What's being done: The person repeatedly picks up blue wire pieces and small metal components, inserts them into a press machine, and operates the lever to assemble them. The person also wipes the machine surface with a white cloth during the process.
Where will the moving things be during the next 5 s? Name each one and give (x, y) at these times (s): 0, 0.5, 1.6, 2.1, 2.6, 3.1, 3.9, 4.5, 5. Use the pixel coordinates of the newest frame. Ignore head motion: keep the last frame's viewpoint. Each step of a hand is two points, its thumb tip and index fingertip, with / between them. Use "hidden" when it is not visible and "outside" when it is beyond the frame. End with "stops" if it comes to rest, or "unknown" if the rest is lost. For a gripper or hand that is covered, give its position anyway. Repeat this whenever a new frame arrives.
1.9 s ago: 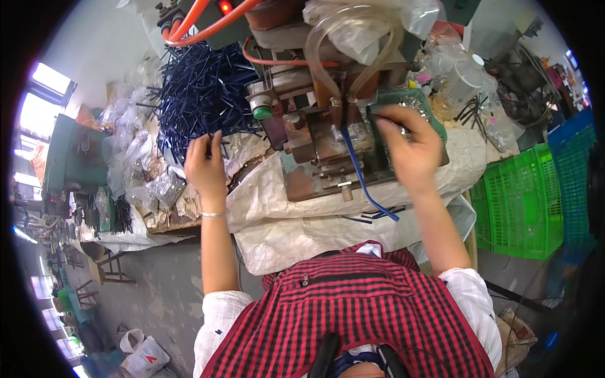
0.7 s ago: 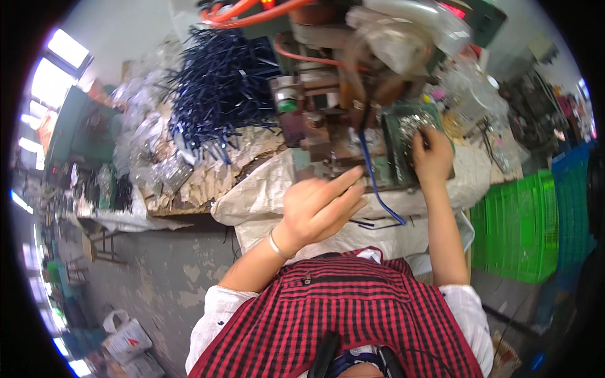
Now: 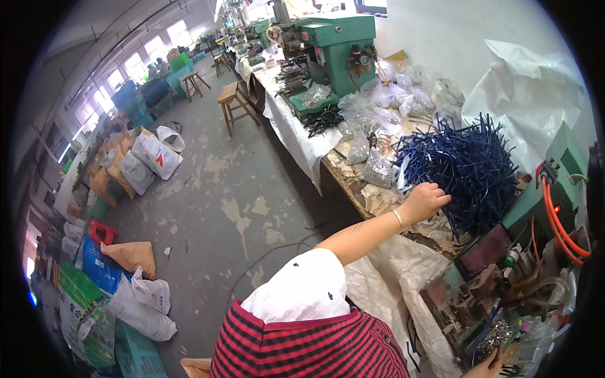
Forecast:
left hand: (441, 204)/(449, 197) (469, 238)/(468, 233) (472, 338)/(480, 336) (430, 219)/(435, 216) (422, 194)/(411, 190) (462, 239)/(459, 240) (473, 339)/(474, 334) (426, 205)/(421, 199) (456, 211)/(457, 207)
right hand: (498, 341)/(504, 337) (509, 313)/(519, 312) (495, 338)/(499, 339) (499, 342)/(502, 339) (485, 369)/(490, 365) (498, 306)/(513, 302) (493, 342)/(499, 342) (504, 342)/(511, 342) (508, 337)/(515, 333)

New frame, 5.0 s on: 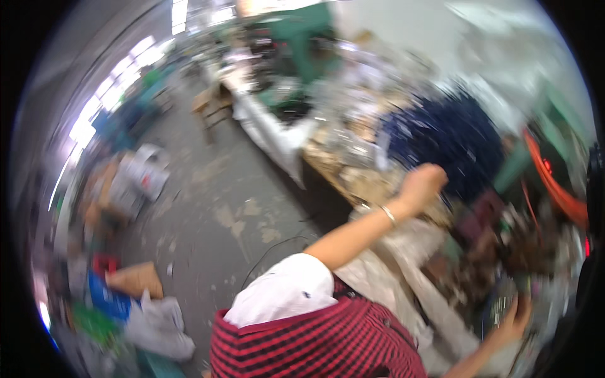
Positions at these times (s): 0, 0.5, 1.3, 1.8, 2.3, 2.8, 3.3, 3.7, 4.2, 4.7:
blue strip: (484, 317) (468, 302) hidden hidden hidden hidden hidden hidden hidden hidden
blue strip: hidden (470, 218) hidden hidden (470, 299) (470, 298) hidden hidden hidden hidden
blue strip: hidden hidden hidden hidden hidden (480, 228) (514, 89) (516, 61) hidden hidden
small black hand tool: hidden (498, 244) hidden hidden hidden (471, 224) (512, 79) hidden hidden hidden
left hand: (441, 182)/(441, 177) (499, 228)/(499, 228) (484, 312)/(479, 306) (411, 196)/(411, 192) (436, 181)/(440, 176) (482, 221)/(482, 223) (530, 82)/(520, 88) (530, 74)/(528, 77) (515, 39)/(514, 36) (513, 37)/(512, 33)
right hand: (517, 300)/(524, 294) (504, 270)/(519, 261) (506, 314)/(518, 310) (515, 303)/(522, 302) (504, 295)/(509, 289) (503, 267)/(520, 260) unknown

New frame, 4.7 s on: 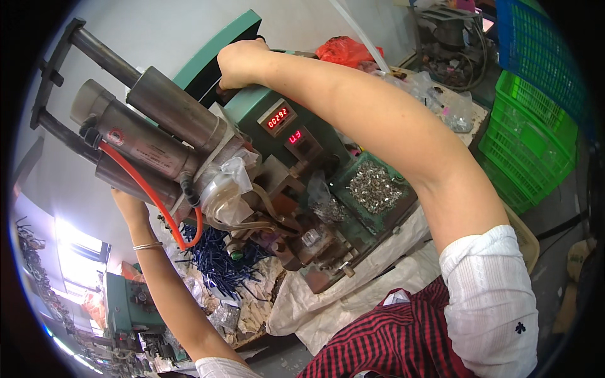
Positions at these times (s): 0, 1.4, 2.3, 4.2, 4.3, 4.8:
blue strip: hidden hidden hidden (245, 280) (246, 271) (319, 279)
small black hand tool: hidden hidden (344, 287) hidden hidden (296, 272)
green machine lid: (216, 47) (255, 79) hidden hidden hidden hidden
left hand: (130, 172)/(129, 167) (156, 175)/(154, 176) (326, 250)/(346, 256) (246, 284)/(242, 281) (244, 271)/(243, 268) (318, 276)/(310, 274)
right hand: (228, 90)/(230, 76) (368, 124)/(362, 105) (374, 192)/(376, 190) (351, 213)/(347, 204) (323, 219)/(318, 201) (314, 236)/(307, 205)

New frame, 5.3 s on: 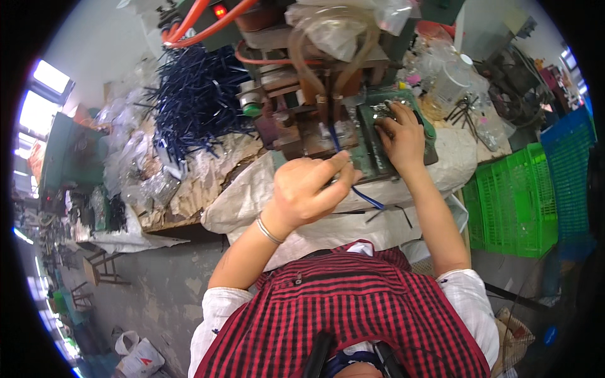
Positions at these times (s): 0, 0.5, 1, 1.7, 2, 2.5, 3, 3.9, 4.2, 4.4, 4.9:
blue strip: hidden hidden hidden (325, 188) (346, 171) (350, 179) (350, 179) hidden hidden hidden hidden
blue strip: hidden hidden hidden hidden hidden hidden hidden (320, 188) (344, 172) (345, 172) (347, 176)
left hand: (349, 177)/(351, 172) (201, 141)/(206, 136) (212, 129)/(210, 121) (337, 191)/(332, 181) (354, 177)/(352, 174) (210, 191)/(206, 186) (209, 155)/(210, 147) (323, 189)/(324, 182) (349, 179)/(354, 170) (349, 182)/(354, 173) (210, 149)/(212, 148)
right hand: (382, 129)/(382, 121) (393, 116)/(391, 108) (401, 144)/(400, 134) (347, 137)/(352, 99) (399, 132)/(403, 123) (399, 124)/(402, 121) (424, 149)/(425, 145) (349, 139)/(355, 98) (396, 133)/(400, 122) (381, 129)/(381, 117) (396, 118)/(396, 112)

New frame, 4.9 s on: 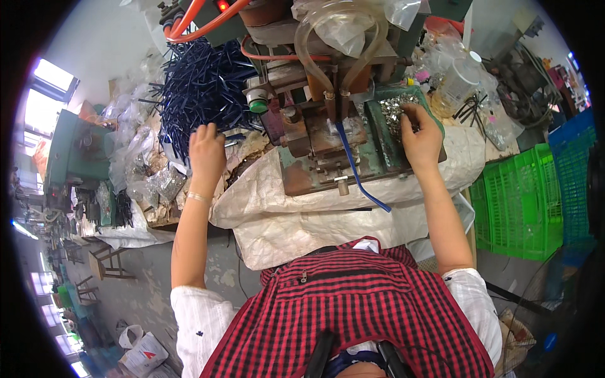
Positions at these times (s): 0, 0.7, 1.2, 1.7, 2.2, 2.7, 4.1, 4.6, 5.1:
blue strip: hidden (243, 148) (333, 183) (352, 172) (355, 174) (355, 174) hidden hidden hidden
blue strip: hidden hidden hidden hidden hidden (220, 122) (359, 170) stops
left hand: (218, 143)/(219, 143) (235, 143)/(247, 141) (347, 181)/(342, 173) (351, 183)/(349, 178) (233, 132)/(237, 127) (219, 121)/(215, 114) (352, 186)/(357, 174) (212, 133)/(209, 135) (219, 124)/(212, 133)
right hand: (405, 115)/(405, 109) (350, 117)/(359, 98) (370, 129)/(366, 104) (410, 124)/(414, 122) (400, 111)/(399, 103) (391, 127)/(390, 119) (403, 117)/(405, 109) (400, 113)/(402, 109) (372, 116)/(372, 105)

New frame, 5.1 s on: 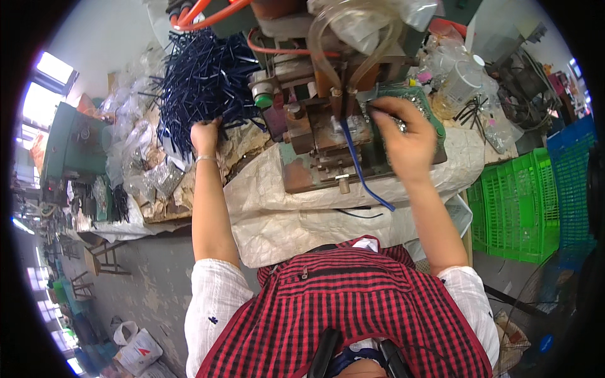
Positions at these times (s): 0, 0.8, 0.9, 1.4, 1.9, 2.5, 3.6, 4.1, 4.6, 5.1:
blue strip: hidden (227, 146) (225, 161) (358, 169) (373, 167) (373, 167) (373, 167) hidden hidden hidden
blue strip: hidden hidden hidden hidden hidden hidden (318, 178) (367, 166) (361, 169) (361, 169)
small black hand tool: hidden (223, 148) (229, 168) hidden hidden hidden (311, 168) hidden hidden hidden
small white cloth: (178, 155) (178, 155) (178, 155) (178, 155) (178, 155) (208, 151) (203, 159) (203, 159) (196, 157) (202, 163)
left hand: (219, 119)/(211, 127) (230, 130)/(229, 137) (225, 143)/(231, 150) (363, 164)/(367, 152) (345, 181)/(348, 162) (210, 132)/(202, 142) (325, 176)/(329, 164) (369, 171)/(374, 159) (214, 141)/(204, 146) (195, 157)/(193, 156)
right hand: (376, 115)/(376, 104) (411, 137)/(416, 120) (430, 154)/(436, 141) (413, 125)/(415, 123) (424, 119)/(424, 112) (421, 129)/(420, 123) (381, 126)/(383, 107) (419, 119)/(419, 114) (407, 113)/(407, 107) (406, 135)/(404, 123)

